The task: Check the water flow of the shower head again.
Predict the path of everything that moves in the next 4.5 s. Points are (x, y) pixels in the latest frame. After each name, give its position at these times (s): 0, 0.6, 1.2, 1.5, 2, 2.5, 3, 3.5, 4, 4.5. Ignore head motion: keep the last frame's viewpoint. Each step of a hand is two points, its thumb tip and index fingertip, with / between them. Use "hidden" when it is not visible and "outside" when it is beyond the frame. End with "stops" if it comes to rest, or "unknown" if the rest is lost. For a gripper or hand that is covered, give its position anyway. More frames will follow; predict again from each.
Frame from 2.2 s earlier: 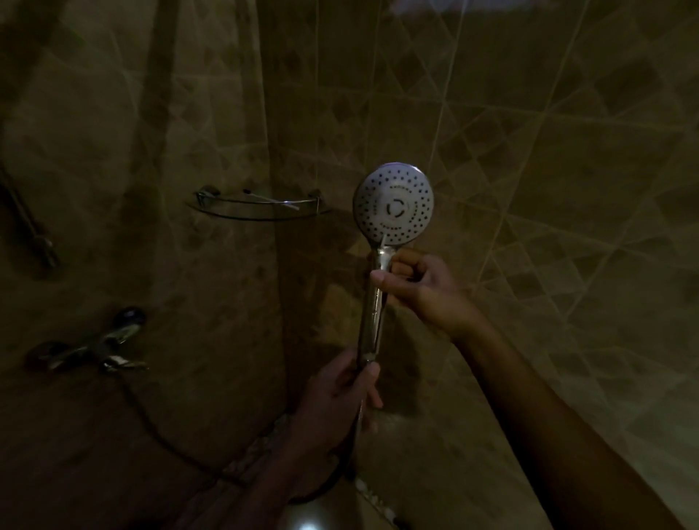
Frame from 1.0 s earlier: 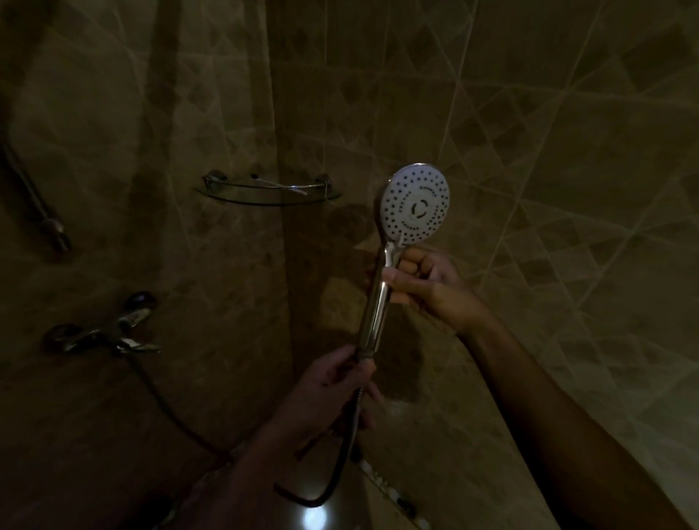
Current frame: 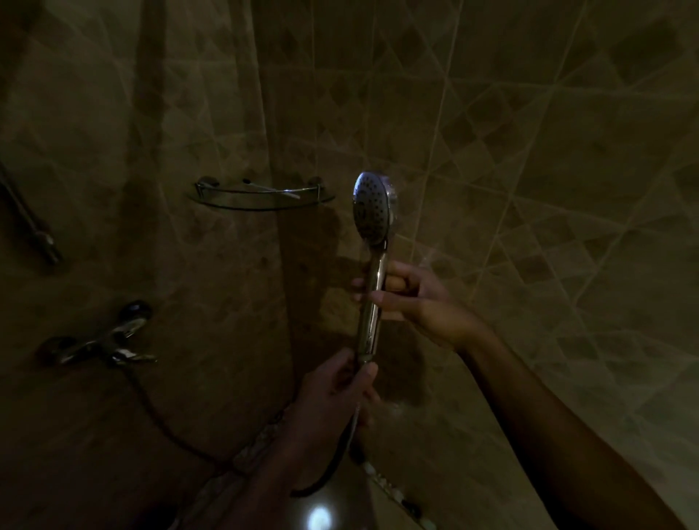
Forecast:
chrome handheld shower head: (378, 247) (365, 244) (369, 247) (378, 251) (374, 248) (367, 248) (365, 247) (361, 248) (360, 245) (354, 247)
flexible metal shower hose: (232, 469) (234, 478) (235, 473) (234, 482) (238, 470) (234, 475) (234, 470) (227, 484) stops
left hand: (373, 367)/(370, 378) (370, 365)/(371, 372) (370, 362)/(372, 368) (366, 366)/(366, 376) (368, 365)/(372, 369) (369, 364)/(368, 376) (367, 363)/(363, 377) (364, 360)/(365, 368) stops
right hand: (373, 298)/(363, 279) (368, 300)/(360, 284) (367, 295)/(354, 281) (360, 303)/(353, 279) (359, 299)/(359, 284) (366, 305)/(356, 278) (365, 305)/(354, 283) (356, 312)/(352, 287) (348, 313)/(348, 281) (350, 315)/(349, 290)

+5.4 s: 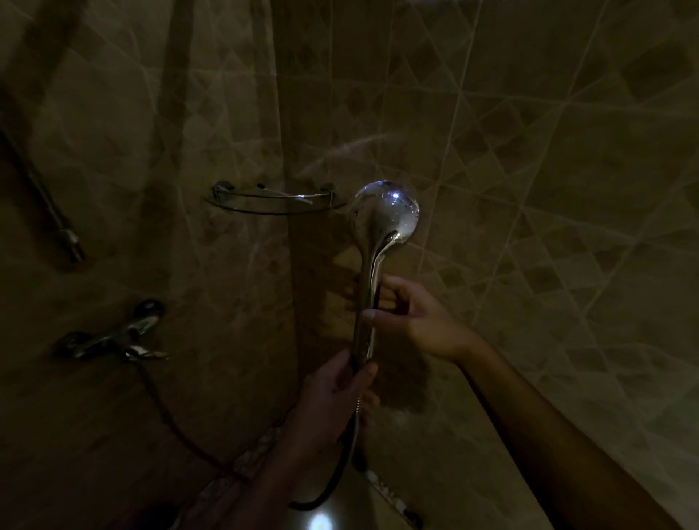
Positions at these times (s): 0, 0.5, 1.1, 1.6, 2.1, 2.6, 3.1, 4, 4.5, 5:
chrome handheld shower head: (374, 251) (378, 252) (369, 251) (363, 245) (360, 243) (347, 234) (324, 231) (299, 230) (273, 227) (261, 235)
flexible metal shower hose: (240, 478) (234, 483) (239, 473) (230, 471) (221, 458) (209, 446) (178, 438) (176, 475) (152, 477) (108, 433)
left hand: (375, 364)/(379, 363) (373, 363)/(376, 366) (377, 363)/(377, 371) (370, 356)/(374, 354) (360, 348)/(361, 347) (348, 337)/(350, 340) (326, 333)/(333, 329) (284, 334)/(295, 337) (260, 338)/(271, 353) (251, 335)/(247, 351)
right hand: (369, 315)/(359, 293) (372, 318)/(362, 295) (367, 314)/(360, 282) (363, 306)/(355, 287) (350, 303)/(344, 277) (331, 297)/(334, 270) (318, 283)/(316, 259) (275, 286)/(282, 258) (249, 289)/(259, 261) (238, 277)/(249, 260)

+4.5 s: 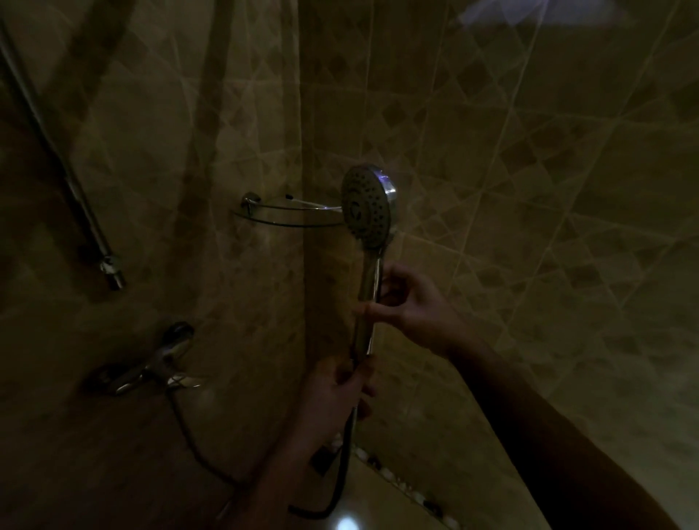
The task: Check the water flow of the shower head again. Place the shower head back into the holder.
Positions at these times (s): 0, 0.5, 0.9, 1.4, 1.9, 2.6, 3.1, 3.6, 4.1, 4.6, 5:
chrome handheld shower head: (372, 246) (353, 253) (377, 248) (350, 265) (298, 292) (306, 326) (323, 329) (335, 328) (336, 328) (332, 327) (329, 323)
flexible metal shower hose: (297, 511) (235, 473) (311, 441) (314, 428) (325, 411) (289, 418) (294, 430) (305, 429) (303, 434) (299, 431) (302, 422)
left hand: (376, 357)/(373, 370) (352, 354)/(350, 371) (387, 356)/(383, 372) (372, 360)/(373, 359) (349, 356)/(345, 360) (207, 371)/(213, 365) (209, 388)/(214, 377) (204, 372)/(219, 375) (202, 376)/(215, 377) (198, 378)/(208, 377) (196, 373)/(207, 370)
right hand: (361, 310)/(361, 280) (337, 298)/(345, 280) (354, 252)/(363, 282) (332, 274)/(347, 291) (296, 308)/(299, 318) (304, 334)/(300, 337) (317, 336)/(318, 339) (327, 337)/(330, 345) (328, 335)/(330, 343) (325, 335)/(328, 340) (324, 328)/(325, 339)

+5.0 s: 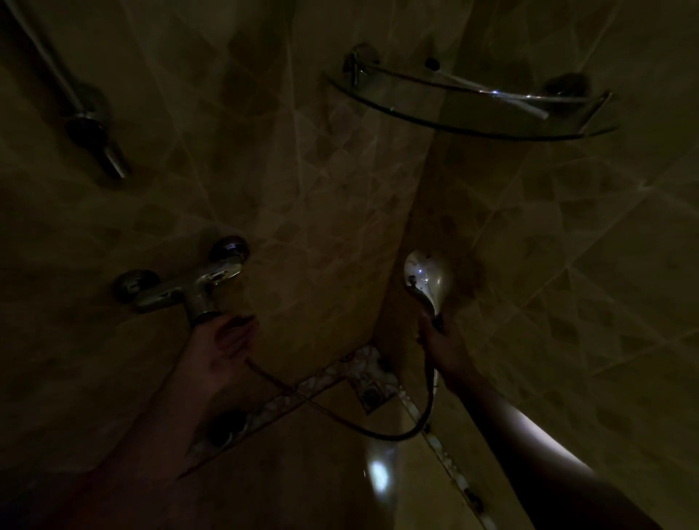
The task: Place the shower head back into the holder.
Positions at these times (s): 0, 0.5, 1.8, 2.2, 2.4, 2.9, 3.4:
flexible metal shower hose: (352, 426) (349, 432) (151, 291) hidden hidden hidden outside
left hand: (234, 316)/(246, 318) (246, 323)/(256, 326) outside unknown
right hand: (421, 307)/(417, 318) (406, 296)/(404, 310) unknown

